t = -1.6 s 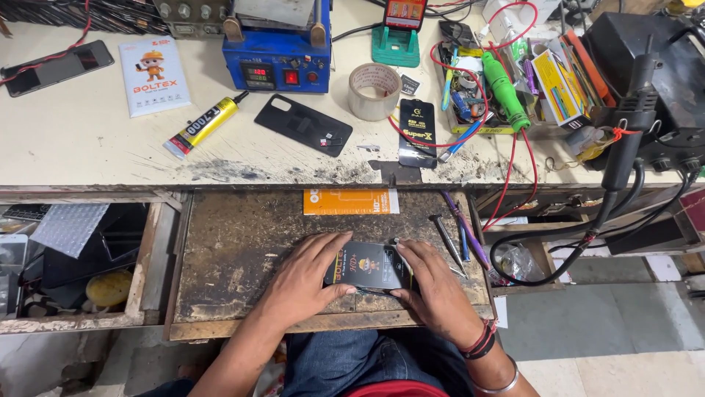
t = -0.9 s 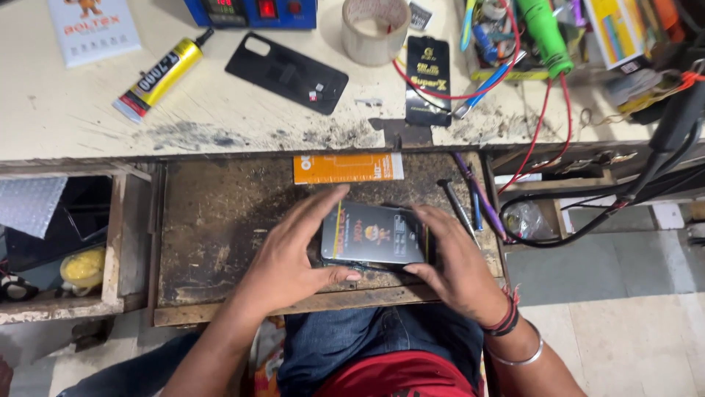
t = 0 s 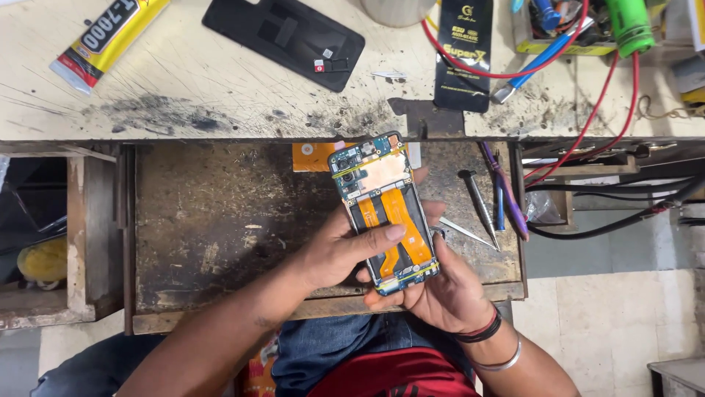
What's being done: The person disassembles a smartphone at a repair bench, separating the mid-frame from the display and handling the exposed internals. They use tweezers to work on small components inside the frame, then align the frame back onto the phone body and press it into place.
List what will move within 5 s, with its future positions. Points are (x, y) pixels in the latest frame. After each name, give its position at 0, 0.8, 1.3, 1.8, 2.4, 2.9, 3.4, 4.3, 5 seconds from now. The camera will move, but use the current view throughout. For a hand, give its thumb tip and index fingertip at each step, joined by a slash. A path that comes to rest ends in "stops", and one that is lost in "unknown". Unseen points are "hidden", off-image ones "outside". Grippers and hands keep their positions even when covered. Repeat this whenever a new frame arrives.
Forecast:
phone display assembly with orange flex cables: (384, 213) (454, 213) (398, 171) (379, 148) stops
black phone mid-frame with blue rim: (386, 242) (386, 242) (386, 242) (386, 242) (389, 239) (384, 243) (393, 239) (408, 239) (412, 242)
flat orange screen packet: (352, 157) (361, 148) (368, 161) (367, 162) stops
left hand: (395, 230)/(413, 176) (344, 194)/(336, 150) (332, 208)/(335, 179) (327, 207)/(329, 182) (349, 220)/(343, 195) (350, 226)/(346, 197) (343, 225)/(321, 185) (388, 235)/(374, 192) (388, 232)/(381, 199)
right hand: (443, 233)/(379, 233) (515, 222)/(487, 219) (445, 157)/(430, 157) (440, 167)/(452, 127) (426, 277)/(432, 207) (425, 286)/(425, 223) (440, 248)/(441, 236) (426, 280)/(442, 253) (425, 280)/(440, 253)

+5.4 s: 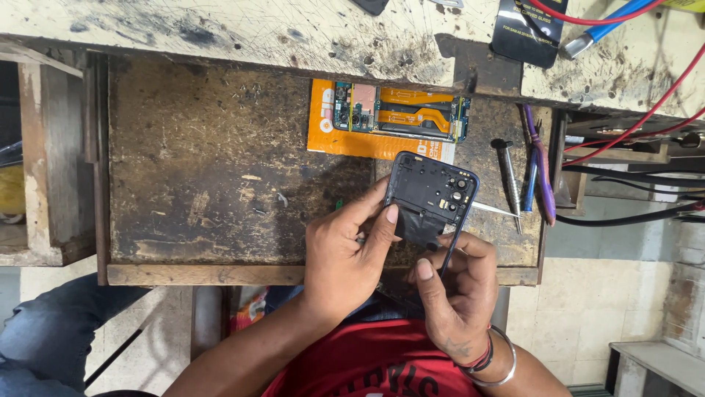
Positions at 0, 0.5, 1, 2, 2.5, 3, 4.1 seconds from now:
black phone mid-frame with blue rim: (422, 226) (422, 224) (419, 220) (438, 204) stops
left hand: (396, 208)/(395, 172) (400, 208)/(397, 173) (375, 198)/(378, 170) (387, 216)/(379, 218) stops
right hand: (424, 263)/(445, 240) (423, 264)/(446, 238) (448, 235)/(454, 200) (417, 234)/(428, 225) (414, 230)/(425, 223) (410, 229)/(420, 223) (410, 230)/(419, 223)

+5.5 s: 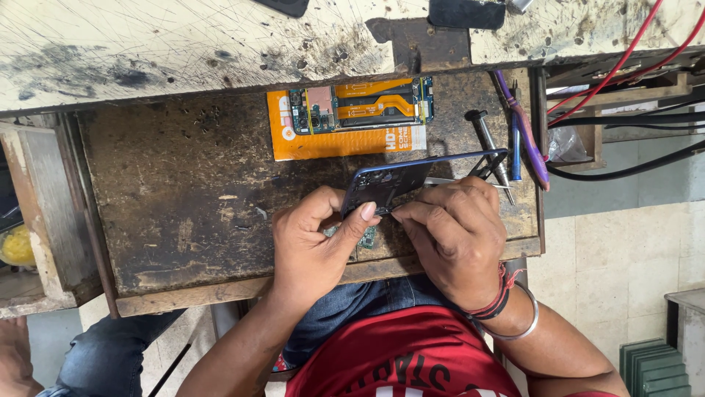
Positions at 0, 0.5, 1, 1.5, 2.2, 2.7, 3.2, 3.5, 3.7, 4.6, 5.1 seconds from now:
left hand: (371, 207)/(365, 211) (372, 206)/(367, 210) (373, 207)/(367, 211) (373, 208)/(367, 210) (378, 204)/(375, 199) (391, 223)/(375, 166) (376, 224)/(391, 215) (377, 222)/(394, 213) (378, 219)/(395, 212) (373, 222)/(397, 204) (377, 227)/(403, 205)
right hand: (400, 217)/(404, 209) (400, 217)/(407, 208) (404, 216)/(407, 208) (402, 216)/(409, 208) (410, 214)/(413, 205) (419, 215)/(420, 208) (418, 222)/(416, 216) (421, 223)/(420, 214) (420, 222)/(421, 210) (430, 225)/(427, 206) (433, 226)/(429, 209)

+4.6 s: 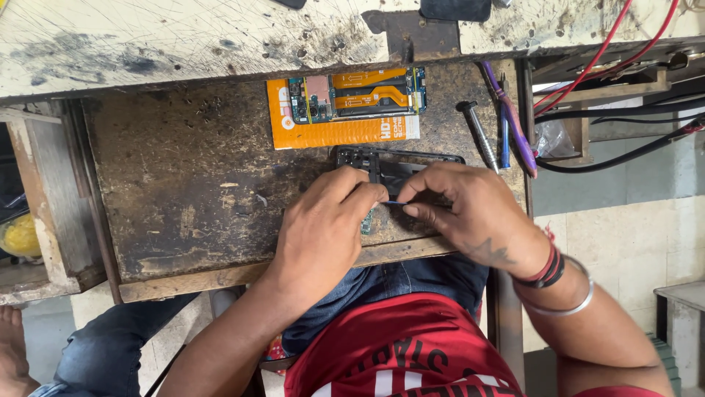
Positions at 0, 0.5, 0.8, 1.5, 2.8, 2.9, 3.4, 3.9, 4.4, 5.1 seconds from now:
left hand: (355, 211)/(377, 192) (359, 216)/(383, 194) (360, 214)/(381, 196) (372, 211)/(383, 194) (374, 205)/(386, 190) (373, 203)/(387, 188) (362, 205)/(386, 187) (364, 206)/(386, 187) (365, 212)/(385, 188) (362, 207)/(386, 188)
right hand: (409, 213)/(405, 195) (411, 213)/(407, 198) (411, 214)/(408, 199) (427, 150)/(433, 129) (441, 160)/(451, 149) (437, 202)/(446, 189) (404, 209)/(416, 198) (399, 204)/(416, 195) (397, 199)/(414, 192) (415, 203)/(423, 183)

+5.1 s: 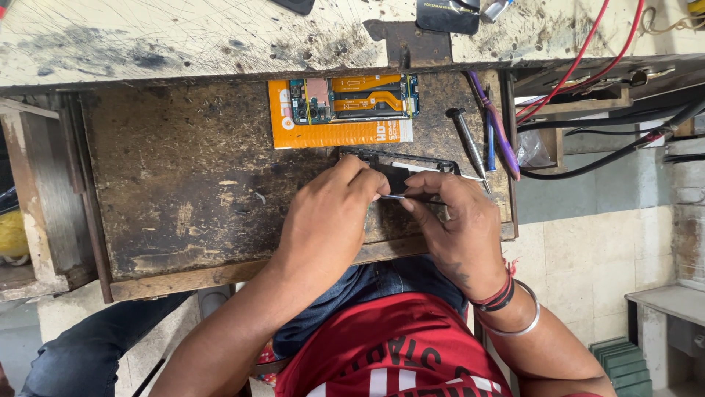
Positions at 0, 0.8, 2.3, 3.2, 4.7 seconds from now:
black phone mid-frame with blue rim: (397, 176) (393, 178) (408, 209) (407, 210) (398, 213)
left hand: (356, 207)/(379, 189) (387, 210)/(374, 194) (308, 219)/(292, 194) (242, 216)/(230, 205) (380, 224)/(379, 205)
right hand: (406, 203)/(414, 184) (407, 203)/(416, 186) (430, 234)/(435, 242) (418, 236)/(423, 235) (391, 223)/(395, 210)

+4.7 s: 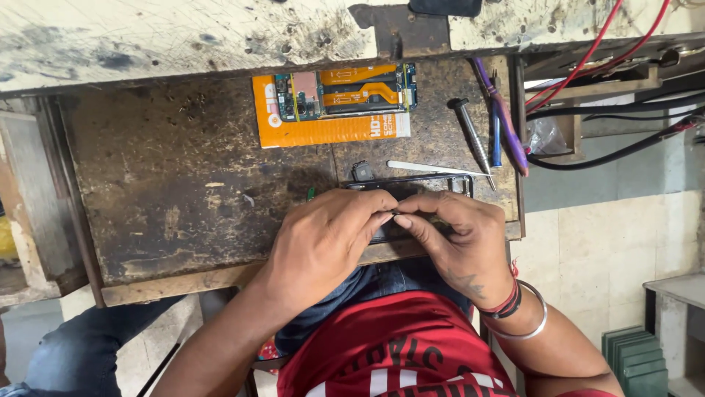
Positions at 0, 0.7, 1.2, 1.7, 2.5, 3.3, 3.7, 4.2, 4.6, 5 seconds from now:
black phone mid-frame with blue rim: (407, 210) (403, 209) (403, 210) (403, 212) (405, 212) (415, 235) (419, 231) (414, 220) stops
left hand: (387, 221)/(386, 201) (378, 193)/(374, 181) (383, 189)/(381, 181) (388, 190)/(383, 182) (386, 185)/(380, 183) (391, 198)/(389, 198) (391, 206)/(384, 158) (384, 253)/(374, 159) (388, 256)/(376, 169) (392, 259)/(380, 173)
right hand: (400, 219)/(405, 205) (428, 194)/(426, 181) (420, 192)/(417, 180) (424, 197)/(415, 180) (427, 188)/(425, 178) (433, 205)/(433, 194) (438, 201)/(438, 200) (433, 196)/(434, 190) (426, 195)/(429, 185) (422, 197)/(423, 187)

